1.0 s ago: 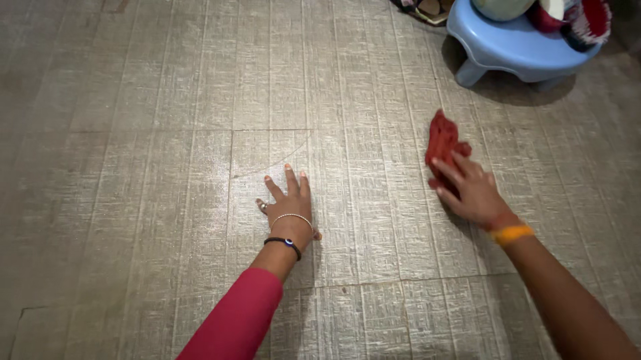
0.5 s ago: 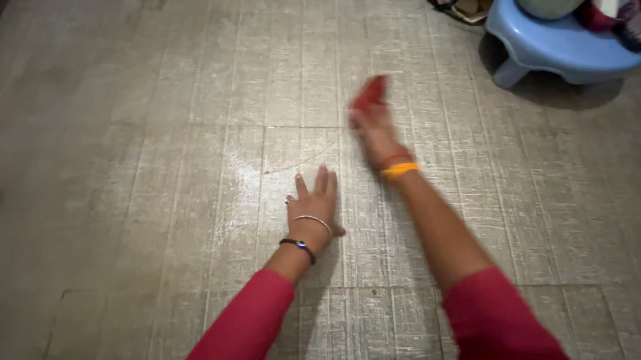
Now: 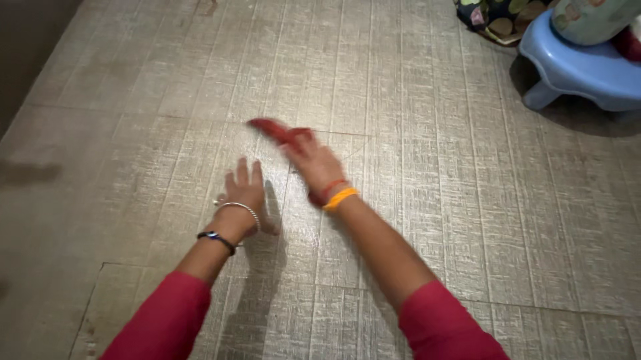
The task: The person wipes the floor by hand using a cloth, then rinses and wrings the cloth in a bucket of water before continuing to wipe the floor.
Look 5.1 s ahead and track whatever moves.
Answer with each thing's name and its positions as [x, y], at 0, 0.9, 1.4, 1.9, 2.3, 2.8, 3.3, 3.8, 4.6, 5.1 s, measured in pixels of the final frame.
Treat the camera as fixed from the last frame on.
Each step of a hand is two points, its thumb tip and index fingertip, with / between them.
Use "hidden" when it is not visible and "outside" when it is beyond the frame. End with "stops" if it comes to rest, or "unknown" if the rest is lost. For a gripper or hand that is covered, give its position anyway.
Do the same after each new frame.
red cloth: [295, 142] [367, 64] [321, 52] [498, 104] [300, 80] [259, 151] [402, 114] [219, 193] [501, 180] [378, 184]
left hand: [276, 234]/[253, 159] [296, 177]/[281, 113] [294, 178]/[282, 114] [297, 178]/[285, 115] [295, 182]/[279, 117] [261, 210]/[220, 149] [251, 227]/[218, 169] [246, 233]/[201, 171] [300, 261]/[274, 197] [304, 262]/[279, 196]
right hand: [295, 161]/[286, 147] [359, 72]/[358, 72] [319, 64]/[315, 54] [500, 93]/[510, 101] [308, 87]/[303, 80] [279, 172]/[262, 162] [398, 126]/[389, 113] [231, 217]/[208, 203] [487, 182]/[496, 171] [377, 195]/[376, 186]

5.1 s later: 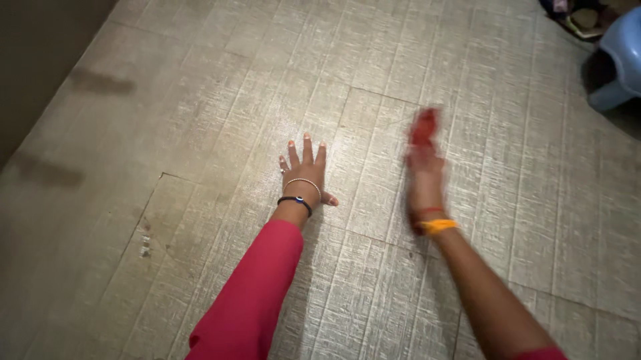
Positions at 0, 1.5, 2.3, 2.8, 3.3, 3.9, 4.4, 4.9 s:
red cloth: [423, 148] [461, 158] [620, 211] [602, 261] [328, 206] [592, 261] [467, 177] [249, 194]
left hand: [335, 209]/[322, 142] [409, 232]/[402, 162] [409, 235]/[400, 162] [412, 231]/[404, 164] [377, 182]/[372, 154] [399, 216]/[396, 180] [345, 208]/[329, 170] [305, 221]/[288, 179]
right hand: [419, 159]/[419, 151] [452, 172]/[451, 163] [617, 208]/[630, 218] [603, 248]/[599, 252] [324, 222]/[322, 200] [581, 258]/[584, 243] [461, 186]/[460, 173] [265, 209]/[258, 190]

